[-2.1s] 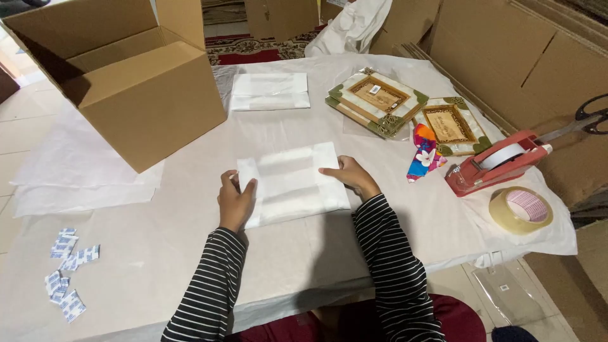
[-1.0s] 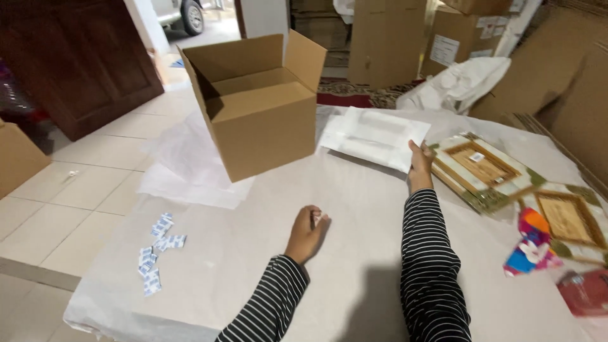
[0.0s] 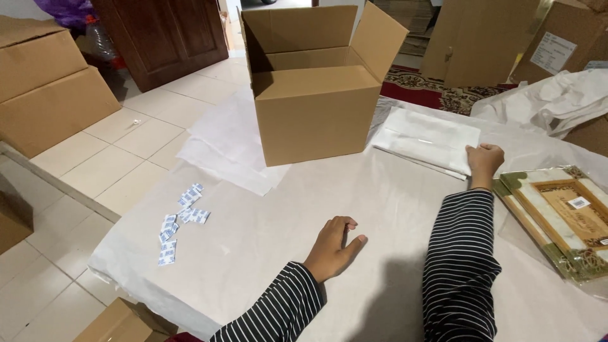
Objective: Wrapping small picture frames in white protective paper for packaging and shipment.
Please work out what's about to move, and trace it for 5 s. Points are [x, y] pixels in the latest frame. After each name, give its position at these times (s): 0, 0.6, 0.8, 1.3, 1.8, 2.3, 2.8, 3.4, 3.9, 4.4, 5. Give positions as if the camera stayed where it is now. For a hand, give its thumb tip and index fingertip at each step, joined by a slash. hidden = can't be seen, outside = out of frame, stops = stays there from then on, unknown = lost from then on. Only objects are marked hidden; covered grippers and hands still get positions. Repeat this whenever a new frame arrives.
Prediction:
left hand: [362, 238]/[355, 226] [366, 243]/[357, 230] [366, 244]/[357, 231] [364, 246]/[355, 233] [365, 247]/[355, 234] [357, 239]/[352, 230] [326, 216]/[317, 204] [281, 195]/[269, 180] [280, 194]/[265, 179] [274, 190]/[268, 175] [277, 186]/[278, 178]
right hand: [466, 144]/[479, 146] [448, 161]/[456, 156] [433, 173]/[442, 168] [391, 194]/[398, 188] [385, 199]/[394, 195] [386, 213]/[394, 208] [388, 223]/[396, 218] [371, 224]/[378, 217] [293, 207]/[297, 194] [275, 195]/[274, 177] [280, 195]/[283, 186]

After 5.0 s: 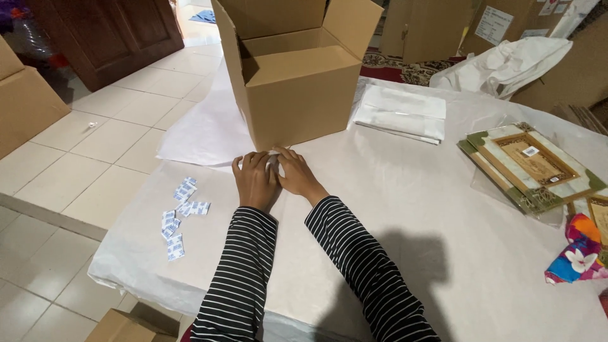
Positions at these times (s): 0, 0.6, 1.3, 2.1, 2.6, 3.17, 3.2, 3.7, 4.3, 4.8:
open cardboard box: [298, 74] [298, 74] [298, 74] [316, 95] [315, 93] [310, 87] [309, 86] [270, 78] stops
white wrapping paper sheet: [209, 128] [211, 137] [244, 165] [304, 185] [316, 188] [318, 182] [319, 182] [345, 178] [403, 180] [423, 202]
left hand: [272, 165]/[271, 157] [282, 175]/[280, 145] [280, 186]/[277, 154] [282, 163]/[249, 139] [302, 141]/[265, 105] [303, 131]/[296, 91] [302, 131]/[294, 90] [280, 120]/[265, 87] [333, 139]/[325, 121] [362, 182]/[350, 170]
right hand: [274, 174]/[276, 165] [278, 176]/[278, 174] [317, 192]/[314, 186] [386, 208]/[390, 207] [378, 209]/[388, 210] [377, 209]/[387, 211] [378, 209]/[388, 211] [408, 204]/[416, 213] [516, 211]/[501, 229] [522, 259]/[519, 278]

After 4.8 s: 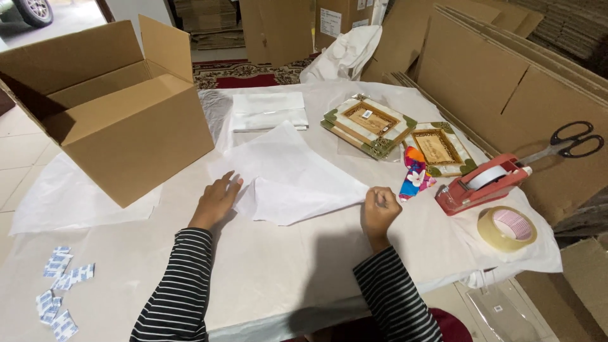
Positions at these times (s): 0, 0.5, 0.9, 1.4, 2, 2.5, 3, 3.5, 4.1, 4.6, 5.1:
white wrapping paper sheet: [288, 177] [289, 210] [288, 220] [299, 206] stops
green and gold picture frame: [370, 120] [370, 120] [370, 120] [370, 120] [375, 118] [379, 121] [342, 137] [291, 184] [287, 196] [284, 195] [283, 187]
left hand: [241, 179]/[232, 174] [233, 181]/[245, 183] [242, 198]/[240, 186] [254, 210]/[245, 185] [256, 212]/[247, 186] [257, 215]/[246, 189] [256, 212]/[244, 188] [237, 193]/[239, 185] [239, 196]/[238, 183] [249, 198]/[236, 183] [244, 189]/[234, 180]
right hand: [373, 191]/[374, 205] [349, 238]/[343, 226] [326, 215]/[325, 191] [326, 182]/[329, 166] [386, 135]/[395, 144] [394, 133]/[404, 139] [377, 157]/[380, 154] [332, 191]/[331, 183] [331, 195]/[337, 197] [331, 190]/[344, 186] [324, 189]/[335, 189]

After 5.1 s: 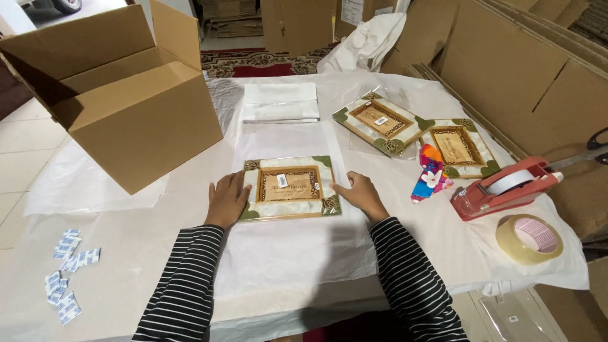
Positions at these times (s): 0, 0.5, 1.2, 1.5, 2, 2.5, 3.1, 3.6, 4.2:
right hand: [332, 187]/[345, 187] [337, 188]/[339, 173] [328, 180]/[329, 164] [320, 162]/[326, 145] [312, 149]/[317, 134] [325, 133]/[324, 125] [322, 118]/[325, 118] [337, 130]/[337, 129] [341, 163]/[339, 159]

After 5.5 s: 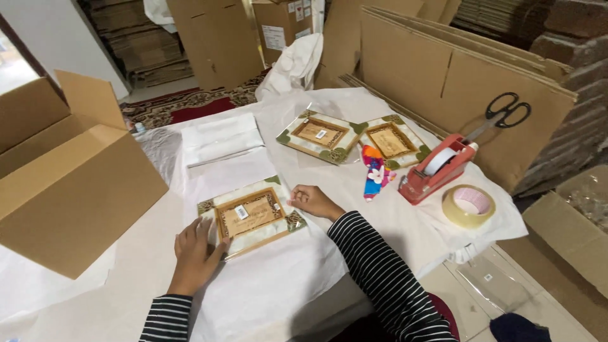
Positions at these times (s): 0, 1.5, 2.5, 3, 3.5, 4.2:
white wrapping paper sheet: [261, 251] [257, 245] stops
left hand: [226, 241]/[213, 220] [335, 260]/[330, 270] [329, 265]/[324, 279] [189, 251]/[180, 251] [198, 254]/[192, 234] [209, 292]/[206, 270]
right hand: [287, 203]/[292, 201] [295, 212]/[291, 200] [292, 214]/[284, 199] [290, 217]/[282, 202] stops

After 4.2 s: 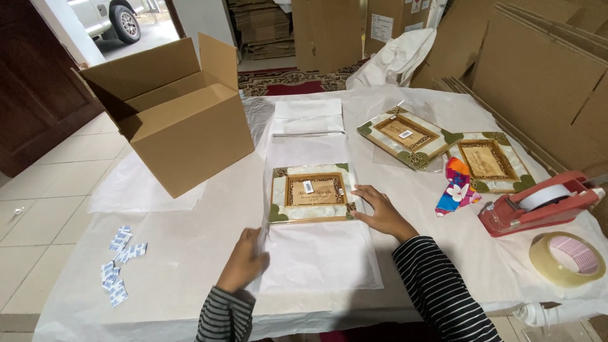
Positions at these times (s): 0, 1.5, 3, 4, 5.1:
left hand: [265, 254]/[267, 235] [296, 185]/[281, 174] [305, 161]/[285, 147] [297, 187]/[284, 172] [271, 220]/[272, 198]

